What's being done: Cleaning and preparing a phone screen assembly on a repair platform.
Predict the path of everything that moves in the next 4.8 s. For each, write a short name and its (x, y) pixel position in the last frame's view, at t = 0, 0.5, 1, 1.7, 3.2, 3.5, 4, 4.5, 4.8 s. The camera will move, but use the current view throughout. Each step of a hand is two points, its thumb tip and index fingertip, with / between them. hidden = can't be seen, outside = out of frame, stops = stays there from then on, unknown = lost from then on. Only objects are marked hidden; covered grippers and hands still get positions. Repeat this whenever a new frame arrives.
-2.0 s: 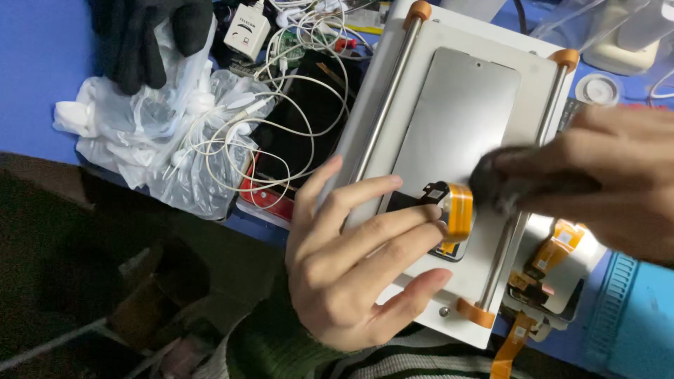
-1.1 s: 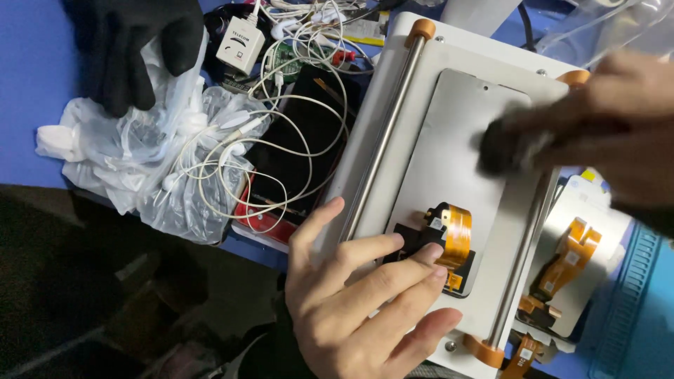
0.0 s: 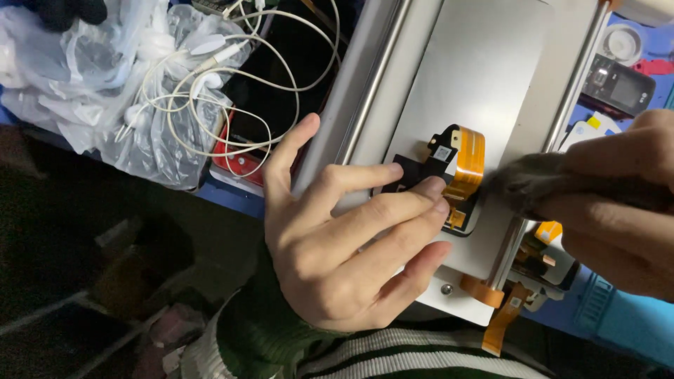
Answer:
gray cleaning cloth: (537, 185) (527, 196) (521, 195) (557, 62) (541, 118) outside (615, 3) outside outside
left hand: (444, 241)/(438, 209) (443, 244)/(438, 223) (447, 241)/(435, 217) (446, 244)/(436, 221) (448, 265)/(443, 244) (446, 263)/(438, 239) (444, 256)/(436, 225) (433, 245)/(424, 225) (434, 247)/(426, 224)
right hand: (556, 204)/(531, 201) (538, 236)/(528, 223) (544, 257)/(496, 236) (550, 189)/(512, 174) (598, 133)/(553, 136) (618, 15)/outside (579, 33)/outside (536, 6)/outside outside

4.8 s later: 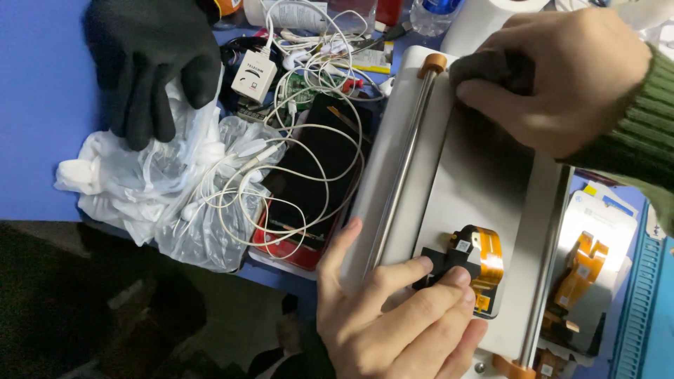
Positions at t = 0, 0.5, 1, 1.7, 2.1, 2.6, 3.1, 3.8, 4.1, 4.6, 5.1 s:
gray cleaning cloth: (491, 71) (550, 83) (591, 101) (533, 83) (540, 81) (491, 71) (465, 86) (458, 110) (431, 160) (428, 162) (408, 196)
left hand: (477, 321)/(466, 299) (481, 325)/(469, 306) (485, 336)/(477, 316) (498, 332)/(488, 309) (496, 331)/(480, 311) (491, 324)/(472, 309) (481, 328)/(468, 305) (468, 295)/(460, 280) (453, 291)/(445, 268) (509, 378)/(436, 261) (510, 371)/(437, 259)
right hand: (478, 95)/(481, 70) (518, 110)/(531, 89) (561, 120)/(567, 105) (515, 106)/(523, 86) (513, 107)/(515, 81) (485, 90)/(474, 65) (471, 110)/(453, 100) (461, 143)/(438, 132) (468, 168)/(433, 158) (465, 161)/(427, 155) (446, 207)/(411, 201)

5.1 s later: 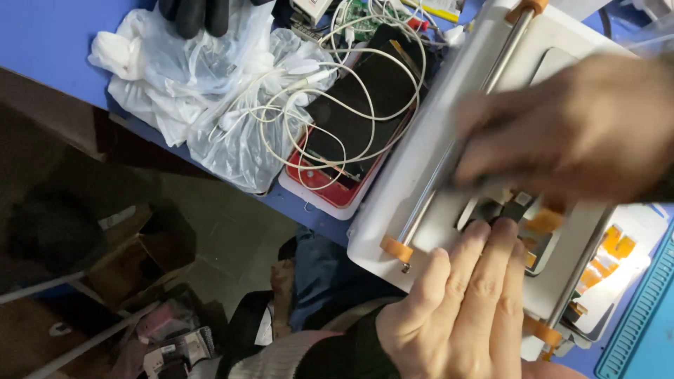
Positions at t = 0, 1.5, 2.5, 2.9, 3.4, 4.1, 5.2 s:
gray cleaning cloth: (461, 174) (537, 87) (467, 171) (580, 42) (608, 46) (649, 77) (574, 52)
left hand: (559, 363)/(493, 239) (564, 324)/(515, 258) (515, 287)/(513, 274) (553, 353)/(511, 271) (561, 370)/(506, 268) (517, 360)/(469, 268) (419, 275)/(427, 277)
right hand: (500, 193)/(464, 179) (534, 123)/(511, 110) (510, 162)/(489, 145) (568, 68)/(560, 40) (582, 80)/(613, 62) (610, 97)/(631, 83) (559, 84)/(568, 62)

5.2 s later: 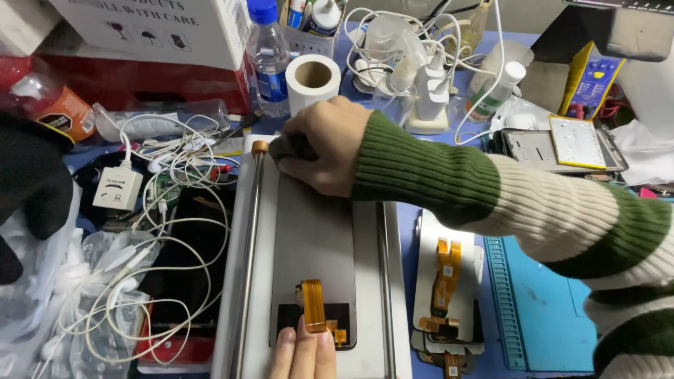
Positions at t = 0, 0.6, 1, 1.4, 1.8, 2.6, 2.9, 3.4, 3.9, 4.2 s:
gray cleaning cloth: (291, 148) (359, 130) (372, 133) (401, 143) (399, 167) (367, 176) (369, 196) (379, 283) (380, 267) (380, 283)
left hand: (323, 335)/(322, 335) (368, 361)/(329, 316) (366, 354)/(330, 311) (358, 350)/(325, 313) (350, 341)/(317, 307) (367, 363)/(312, 314) outside/(314, 316) outside/(306, 312) outside/(303, 308) outside/(303, 312)
right hand: (293, 171)/(296, 152) (359, 154)/(351, 135) (376, 154)/(370, 130) (396, 166)/(399, 146) (394, 182)/(392, 162) (370, 177)/(355, 180) (372, 201)/(362, 200) (386, 294)/(373, 294) (387, 281)/(377, 273) (397, 280)/(373, 295)

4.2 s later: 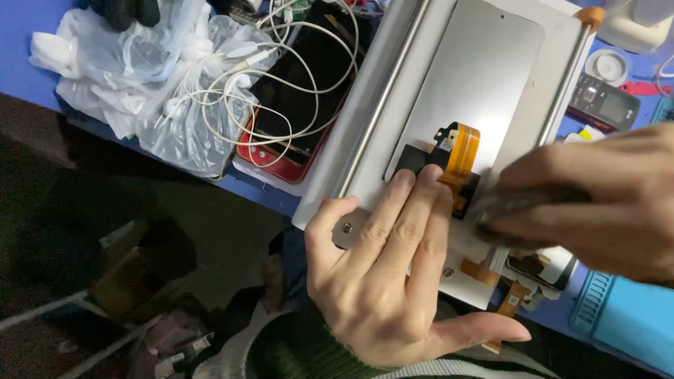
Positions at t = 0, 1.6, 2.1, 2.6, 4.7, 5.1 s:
gray cleaning cloth: (511, 208) hidden (471, 349) (297, 346) hidden (511, 358)
right hand: (534, 214)/(499, 218) outside outside outside/(408, 293) outside outside/(507, 325)

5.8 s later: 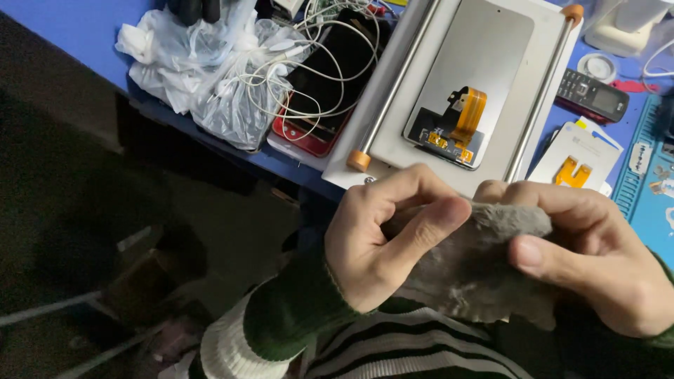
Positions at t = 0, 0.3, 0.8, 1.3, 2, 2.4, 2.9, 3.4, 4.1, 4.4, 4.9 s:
gray cleaning cloth: (479, 261) (552, 279) (531, 303) (542, 175) (514, 180) (519, 181) (518, 164) (517, 146) (521, 100) (534, 92) (538, 116)
left hand: (461, 215)/(450, 231) (506, 284)/(493, 262) (536, 285)/(529, 248) (431, 176)/(426, 143) (442, 175)/(431, 148) (443, 174)/(429, 157) (439, 169)/(427, 155) (449, 166)/(439, 157) (446, 181)/(435, 168) stops
right hand: (513, 247)/(491, 237) (615, 277)/(567, 285) (561, 319)/(548, 302) (546, 173)/(543, 173) (523, 197)/(501, 189) (532, 221)/(514, 211) unknown

